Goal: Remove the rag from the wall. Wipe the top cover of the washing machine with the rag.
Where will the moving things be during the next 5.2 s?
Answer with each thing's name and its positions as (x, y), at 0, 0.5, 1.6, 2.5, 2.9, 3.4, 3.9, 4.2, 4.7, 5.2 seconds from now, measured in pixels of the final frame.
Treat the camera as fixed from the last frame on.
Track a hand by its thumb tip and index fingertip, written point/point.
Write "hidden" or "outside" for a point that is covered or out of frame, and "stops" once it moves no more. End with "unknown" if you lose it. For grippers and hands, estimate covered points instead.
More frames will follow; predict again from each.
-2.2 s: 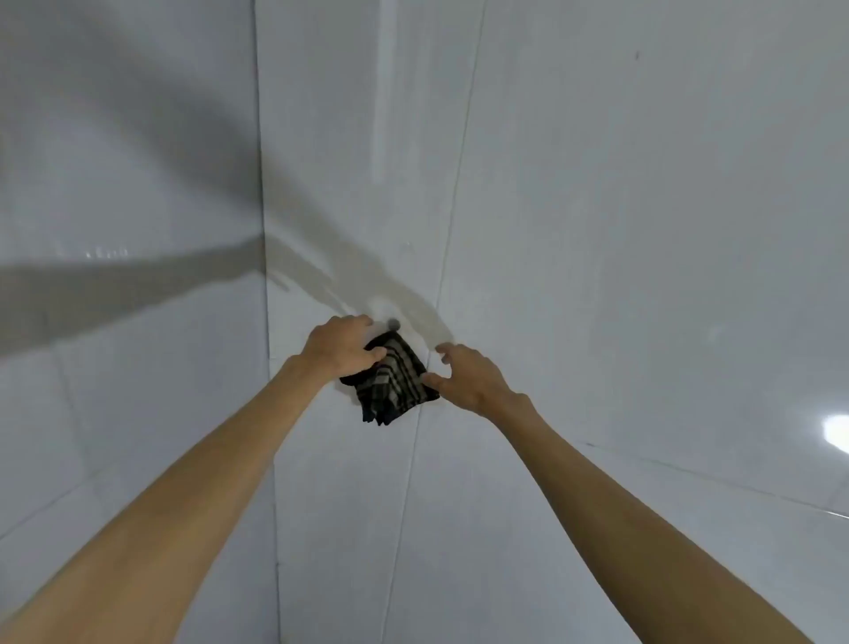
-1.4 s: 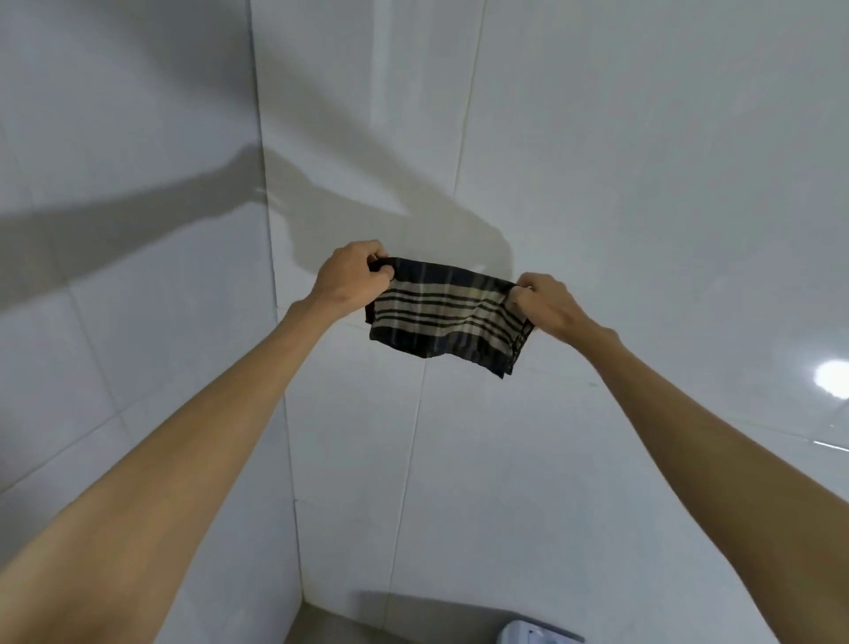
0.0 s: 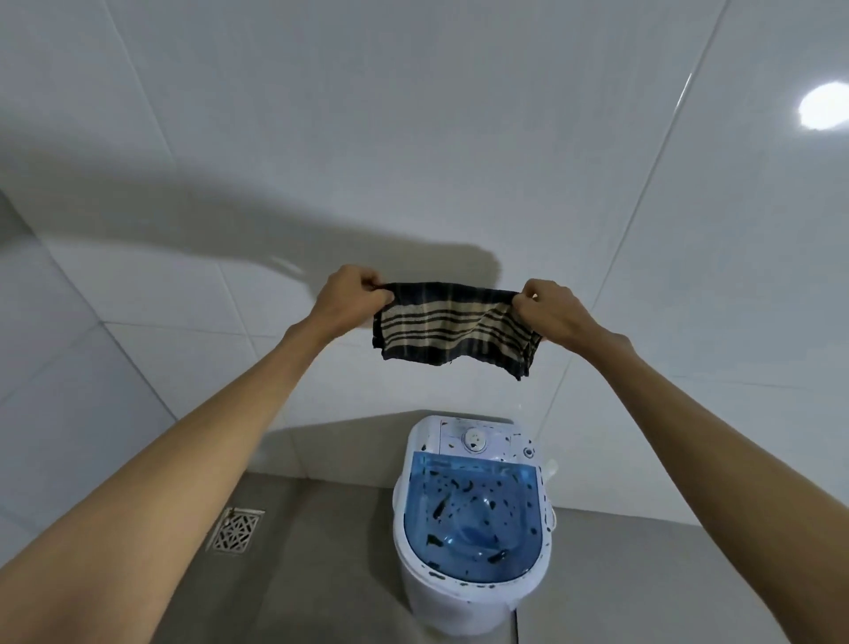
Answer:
dark plaid rag: (454, 327) (469, 405) (474, 619) (507, 597) (498, 583) (486, 579) (468, 584) (471, 542) (464, 550) (454, 536)
left hand: (390, 298)/(383, 304) (403, 371)/(404, 373) (434, 604)/(461, 556) (479, 568)/(466, 554) (464, 562)/(443, 507) (406, 540)/(395, 498) (406, 542)/(395, 498) (408, 546)/(396, 497) (400, 529)/(395, 491) (401, 525)/(402, 481)
right hand: (521, 299)/(523, 312) (538, 377)/(539, 379) (511, 597)/(492, 570) (527, 560)/(523, 521) (526, 565)/(520, 536) (449, 585)/(470, 527) (441, 596)/(441, 551) (438, 530)/(450, 496) (433, 549)/(440, 513) (422, 540)/(429, 501)

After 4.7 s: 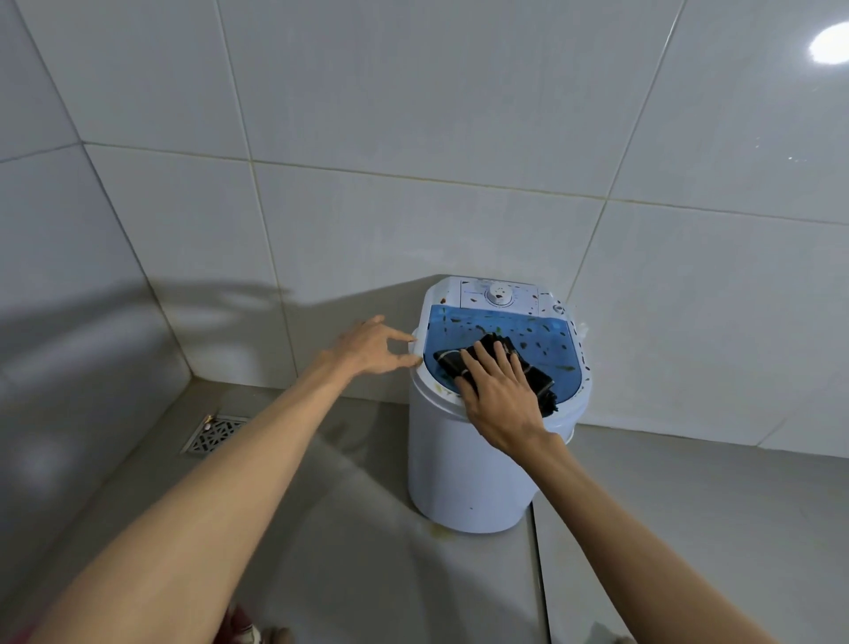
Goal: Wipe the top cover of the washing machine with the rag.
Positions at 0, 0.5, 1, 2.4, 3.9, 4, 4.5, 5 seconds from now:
dark plaid rag: (496, 373) (484, 364) (492, 359) (483, 385) (553, 398) (554, 396) (507, 357) (476, 319)
left hand: (421, 361)/(412, 335) (421, 360)/(420, 327) (422, 359)/(422, 327) (424, 359)/(430, 327) (459, 372)/(432, 329) (459, 372)/(432, 328) (453, 363)/(428, 327) (430, 355)/(421, 321)
right hand: (461, 373)/(466, 344) (448, 367)/(452, 337) (456, 357)/(462, 329) (447, 396)/(447, 359) (533, 404)/(521, 369) (535, 397)/(526, 360) (476, 352)/(469, 331) (448, 319)/(442, 299)

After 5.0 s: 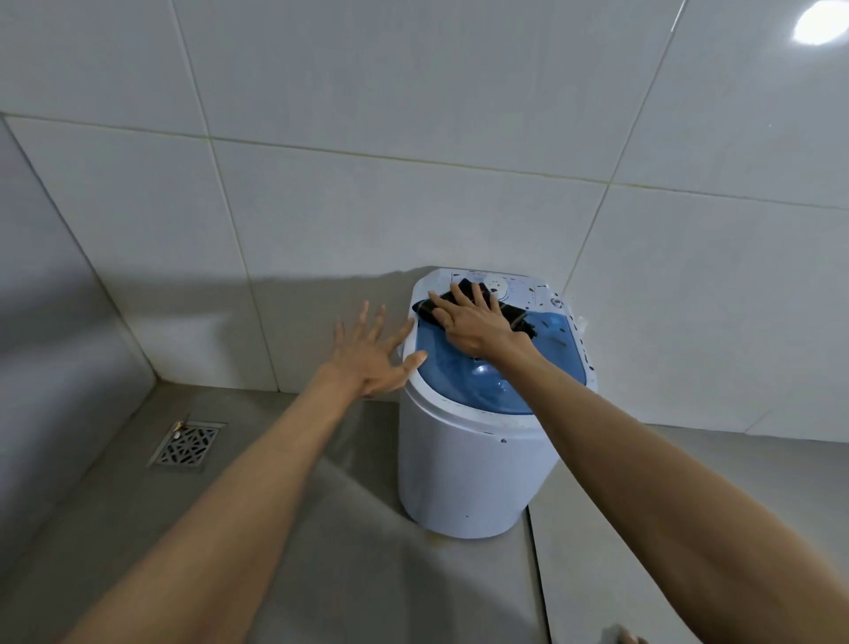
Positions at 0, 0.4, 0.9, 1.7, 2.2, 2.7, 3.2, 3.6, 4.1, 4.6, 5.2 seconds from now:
dark plaid rag: (472, 312) (457, 289) (476, 338) (450, 286) (474, 316) (553, 331) (536, 346) (562, 324) (559, 320) (547, 291) (495, 294)
left hand: (424, 353)/(412, 315) (423, 353)/(412, 316) (425, 352)/(412, 315) (423, 350)/(412, 313) (426, 347)/(413, 311) (461, 350)/(432, 305) stops
right hand: (442, 312)/(434, 289) (424, 282)/(422, 268) (448, 321)/(441, 306) (429, 280)/(427, 274) (451, 311)/(456, 292) (532, 319)/(541, 312) (512, 348)/(508, 323) (547, 322)/(559, 302) (536, 315)/(537, 296) (526, 287)/(531, 276) (490, 264)/(491, 273)

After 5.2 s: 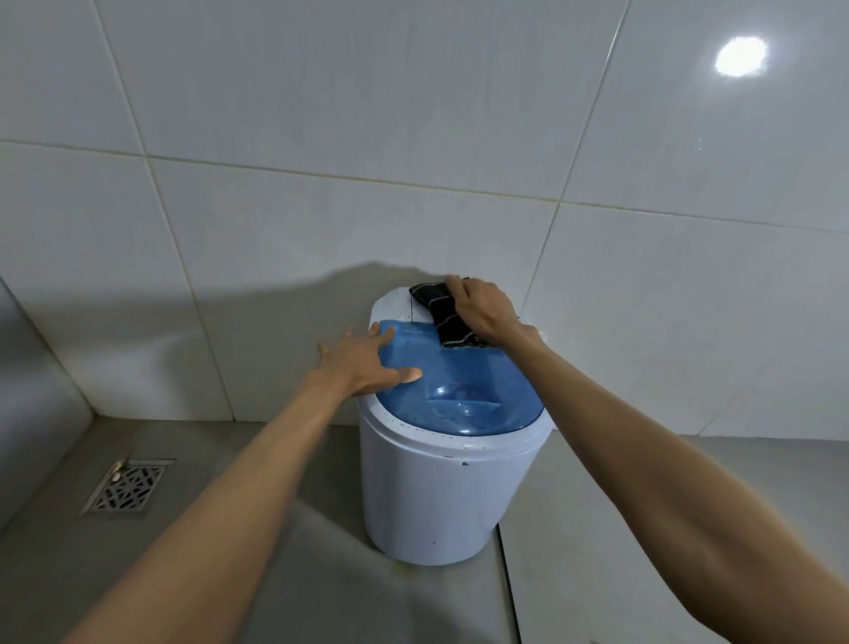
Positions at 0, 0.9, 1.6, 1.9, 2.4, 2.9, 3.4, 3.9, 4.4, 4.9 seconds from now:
dark plaid rag: (454, 312) (447, 314) (487, 322) (510, 318) (487, 305) (487, 365) (448, 391) (472, 405) (525, 372) (513, 325)
left hand: (420, 370)/(393, 324) (420, 371)/(392, 325) (420, 371)/(392, 325) (421, 371)/(393, 325) (419, 371)/(391, 325) (422, 372)/(392, 325) (387, 380)/(371, 344) (382, 376)/(369, 346) stops
right hand: (448, 283)/(450, 291) (453, 313)/(432, 295) (479, 327)/(479, 309) (498, 320)/(507, 312) (477, 313)/(475, 300) (463, 381)/(456, 350) (412, 400)/(418, 365) (440, 422)/(439, 383) (503, 383)/(507, 353) (492, 335)/(499, 312)

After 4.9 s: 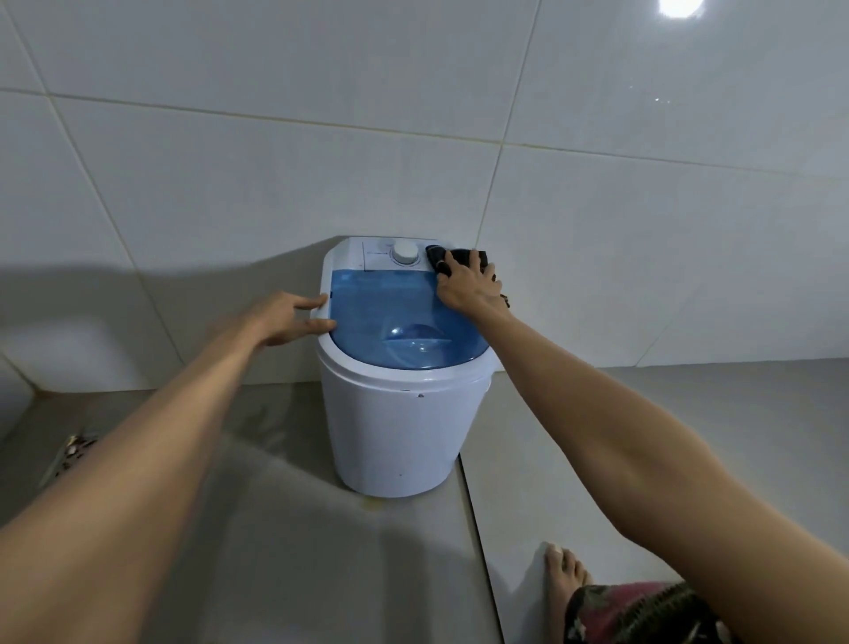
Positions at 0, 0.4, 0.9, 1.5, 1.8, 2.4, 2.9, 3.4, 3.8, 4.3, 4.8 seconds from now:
dark plaid rag: (463, 268) (458, 270) (365, 266) (352, 257) (376, 289) (408, 330) (412, 319) (442, 212) (432, 226) (419, 303) (419, 306)
left hand: (335, 323)/(323, 298) (337, 326)/(324, 298) (332, 319)/(310, 297) (335, 321)/(318, 299) (334, 324)/(309, 304) (370, 298)/(361, 294) (392, 273)/(395, 267) (398, 242)/(400, 234) (344, 220)/(349, 220) (341, 299)/(363, 297) (336, 343)/(325, 298)
right hand: (443, 278)/(449, 257) (432, 279)/(434, 275) (344, 278)/(336, 256) (329, 271)/(323, 256) (355, 295)/(344, 283) (407, 305)/(407, 277) (428, 284)/(422, 251) (480, 132)/(480, 123) (509, 187)/(511, 181) (487, 286)/(483, 288) (352, 319)/(359, 288)

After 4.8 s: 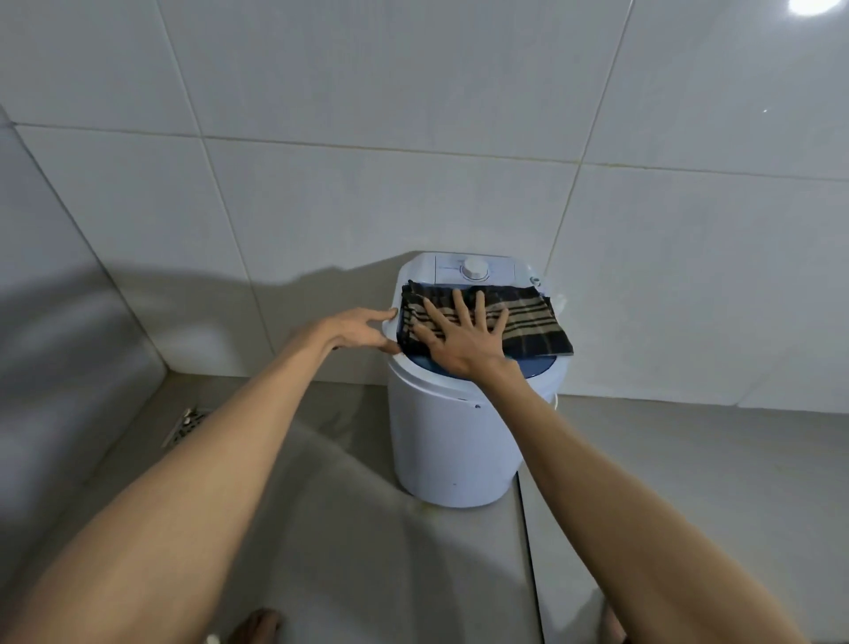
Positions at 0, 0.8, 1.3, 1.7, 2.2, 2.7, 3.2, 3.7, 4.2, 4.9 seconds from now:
dark plaid rag: (483, 320) (495, 354) (503, 359) (495, 363) (486, 369) (523, 368) (530, 328) (524, 280) (524, 290) (521, 287)
left hand: (402, 349)/(397, 307) (403, 348)/(398, 307) (404, 347)/(399, 304) (404, 349)/(398, 306) (399, 352)/(397, 309) (402, 349)/(396, 306) (432, 309)/(403, 286) (432, 323)/(405, 313) stops
right hand: (419, 328)/(427, 300) (430, 341)/(458, 337) (470, 344)/(486, 336) (441, 353)/(468, 336) (415, 356)/(448, 318) (471, 363)/(504, 324) (525, 309)/(558, 299) (530, 275)/(540, 283) (501, 276)/(518, 263) (489, 279)/(498, 260)

